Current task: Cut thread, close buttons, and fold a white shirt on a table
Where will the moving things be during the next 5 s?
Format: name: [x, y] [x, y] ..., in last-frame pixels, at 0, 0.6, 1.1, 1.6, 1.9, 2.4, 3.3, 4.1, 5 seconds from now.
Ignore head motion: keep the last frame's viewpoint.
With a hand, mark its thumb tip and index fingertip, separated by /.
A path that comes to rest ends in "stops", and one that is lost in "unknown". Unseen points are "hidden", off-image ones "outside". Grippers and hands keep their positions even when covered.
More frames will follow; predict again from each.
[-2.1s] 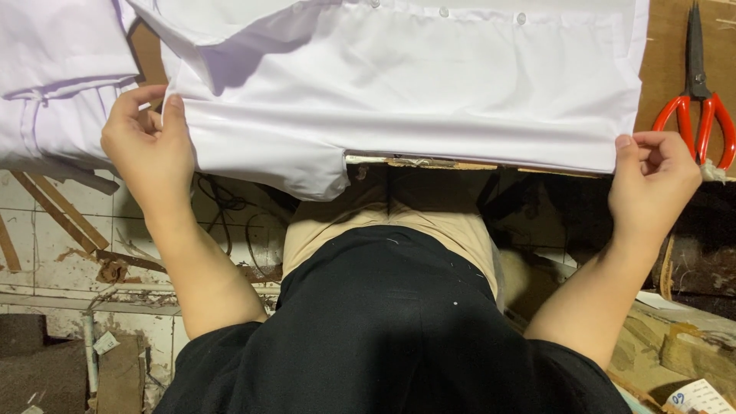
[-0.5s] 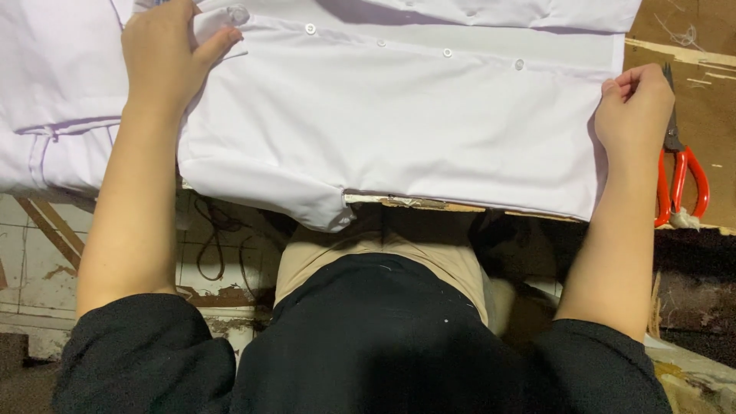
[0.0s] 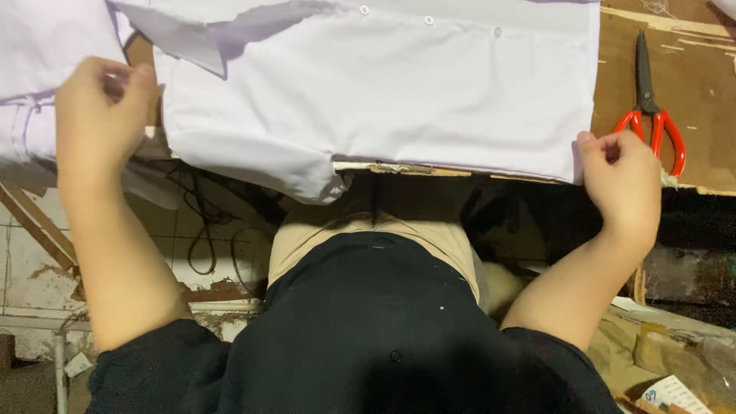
white button-up shirt with badge: [379, 34] [371, 38] [374, 30] [372, 40] [371, 46] [367, 75] [369, 61] [382, 75] [388, 53]
left hand: [137, 64]/[128, 72] [130, 75]/[131, 76] [115, 8]/outside outside outside outside outside outside unknown
right hand: [587, 133]/[596, 153] [585, 164]/[594, 173] [619, 119]/[620, 123] outside outside/[623, 12] [594, 43]/[605, 64] outside outside [613, 17]/[618, 3]

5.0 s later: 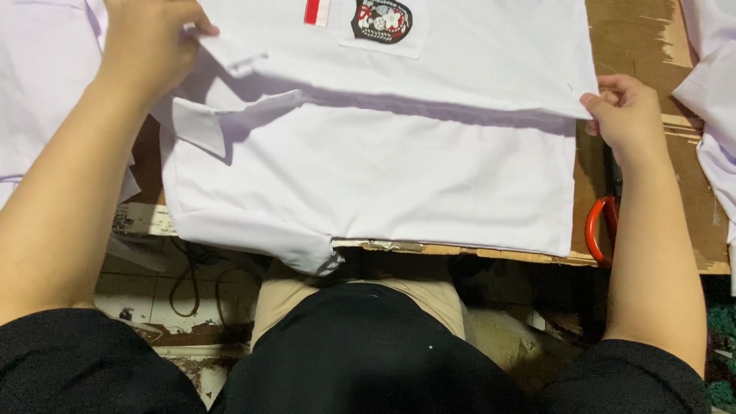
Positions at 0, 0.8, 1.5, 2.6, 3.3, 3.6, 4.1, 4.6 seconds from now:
white button-up shirt with badge: [385, 109] [384, 107] [386, 122] [425, 128] [385, 121] [388, 118] [394, 117] [388, 115]
right hand: [586, 96]/[589, 84] [452, 129]/[466, 95] [265, 111]/[246, 96] [323, 34]/[305, 35] outside outside [268, 132]/[248, 114] [259, 99]/[260, 90]

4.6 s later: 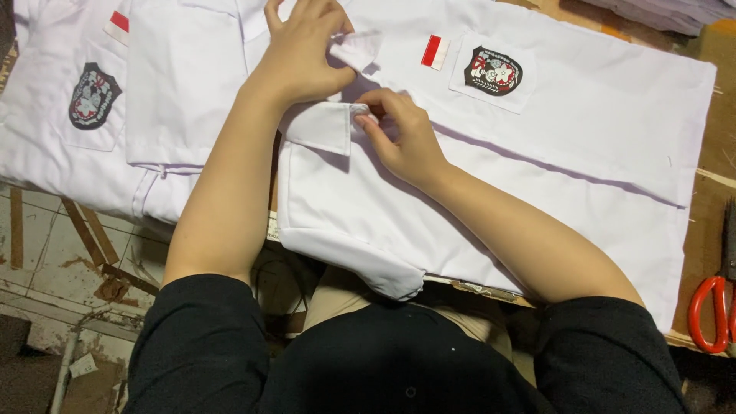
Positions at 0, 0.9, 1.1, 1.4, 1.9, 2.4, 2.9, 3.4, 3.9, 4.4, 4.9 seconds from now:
left hand: [338, 72]/[344, 45] [343, 66]/[335, 62] [341, 74]/[330, 72] [347, 84]/[355, 77] [361, 70]/[347, 77] [358, 81]/[365, 82] [355, 90]/[361, 87] [358, 99]/[359, 95] [362, 101]/[359, 94] [364, 33]/[314, 65] [362, 78]/[366, 85]
right hand: [361, 117]/[363, 108] [365, 102]/[371, 107] [367, 98]/[378, 106] [373, 97]/[381, 108] [372, 97]/[377, 105] [370, 100]/[380, 111] [371, 97]/[383, 101] [372, 95]/[383, 104] [372, 94]/[369, 96] [382, 93]/[374, 96] [395, 100]/[371, 85]

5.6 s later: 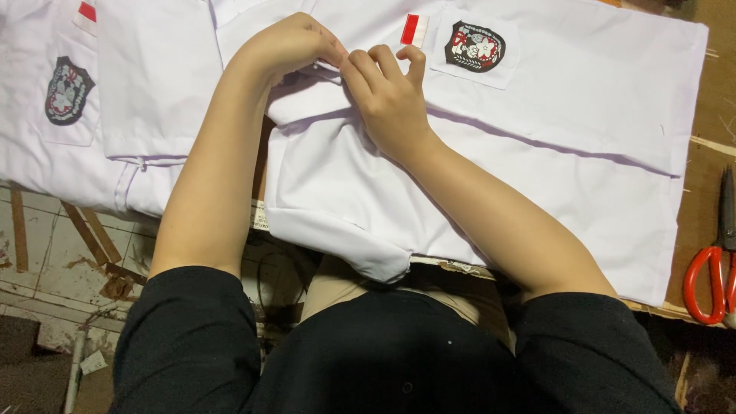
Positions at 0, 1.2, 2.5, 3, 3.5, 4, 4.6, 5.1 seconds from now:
white button-up shirt with badge: [466, 124] [452, 128] [476, 128] [472, 147] [459, 158] stops
left hand: [334, 65]/[342, 74] [268, 16]/[249, 23] [315, 9]/outside [338, 64]/[314, 19] [338, 63]/[326, 22] [367, 84]/[362, 38] [371, 90]/[372, 61] [370, 91]/[370, 65]
right hand: [362, 65]/[349, 66] [341, 97]/[323, 82] [335, 119]/[311, 91] [374, 93]/[362, 64] [427, 52]/[426, 32] [392, 75]/[384, 39] [414, 52]/[401, 50] [400, 20]/[397, 25]

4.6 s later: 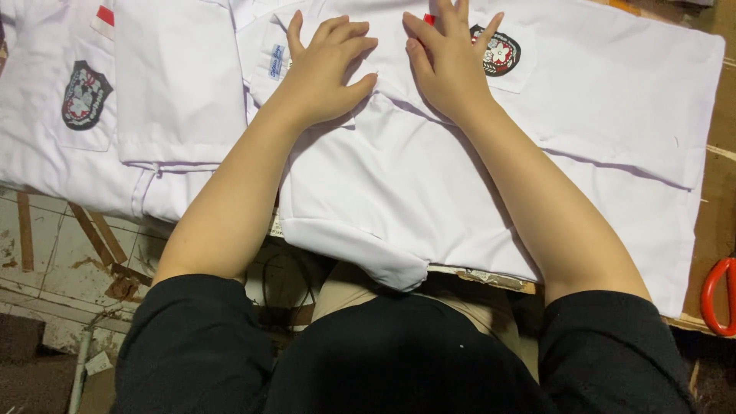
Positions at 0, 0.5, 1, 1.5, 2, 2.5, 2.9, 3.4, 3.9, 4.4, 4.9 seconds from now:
white button-up shirt with badge: [460, 144] [460, 144] [460, 144] [499, 139] [497, 142] [492, 139] [495, 134] stops
left hand: [375, 78]/[375, 50] [373, 79]/[373, 54] [372, 93]/[390, 78] [344, 91]/[376, 66] [354, 75]/[365, 89] [359, 90]/[368, 93] [351, 90]/[367, 88] [344, 87]/[364, 84] [394, 85]/[416, 81] [394, 85]/[409, 84] [390, 86]/[408, 87]
right hand: [418, 41]/[405, 39] [404, 10]/[401, 14] outside [411, 98]/[403, 90] [410, 92]/[407, 101] [399, 126]/[406, 132] [410, 112]/[421, 111] [425, 100]/[424, 102] [398, 112]/[401, 96] [394, 118]/[396, 106] [399, 114]/[402, 100]

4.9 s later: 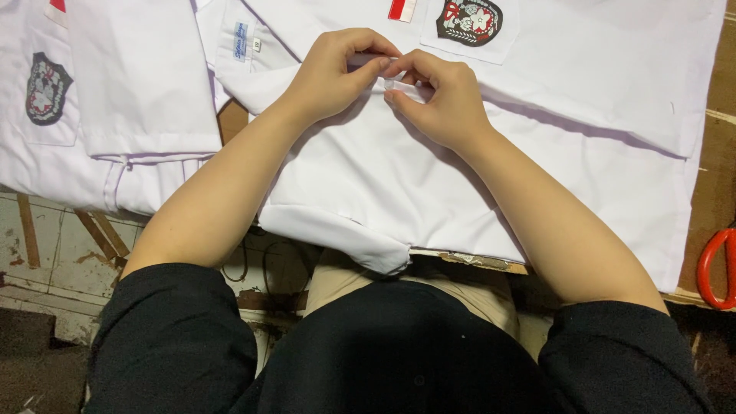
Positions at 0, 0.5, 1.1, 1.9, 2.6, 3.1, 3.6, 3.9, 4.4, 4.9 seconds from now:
left hand: [379, 64]/[399, 64] [383, 63]/[397, 62] [380, 64]/[388, 67] [383, 71]/[388, 74] [395, 80]/[390, 71] [383, 80]/[387, 76] [380, 85]/[385, 82] [387, 85]/[384, 83] [378, 78]/[383, 80] [376, 74]/[381, 75]
right hand: [392, 94]/[393, 79] [391, 94]/[400, 86] [395, 87]/[396, 89] [396, 84]/[400, 100] [398, 77]/[406, 93] [399, 84]/[410, 96] [387, 79]/[396, 82] [389, 80]/[400, 89] [402, 80]/[409, 93] [398, 78]/[405, 91]

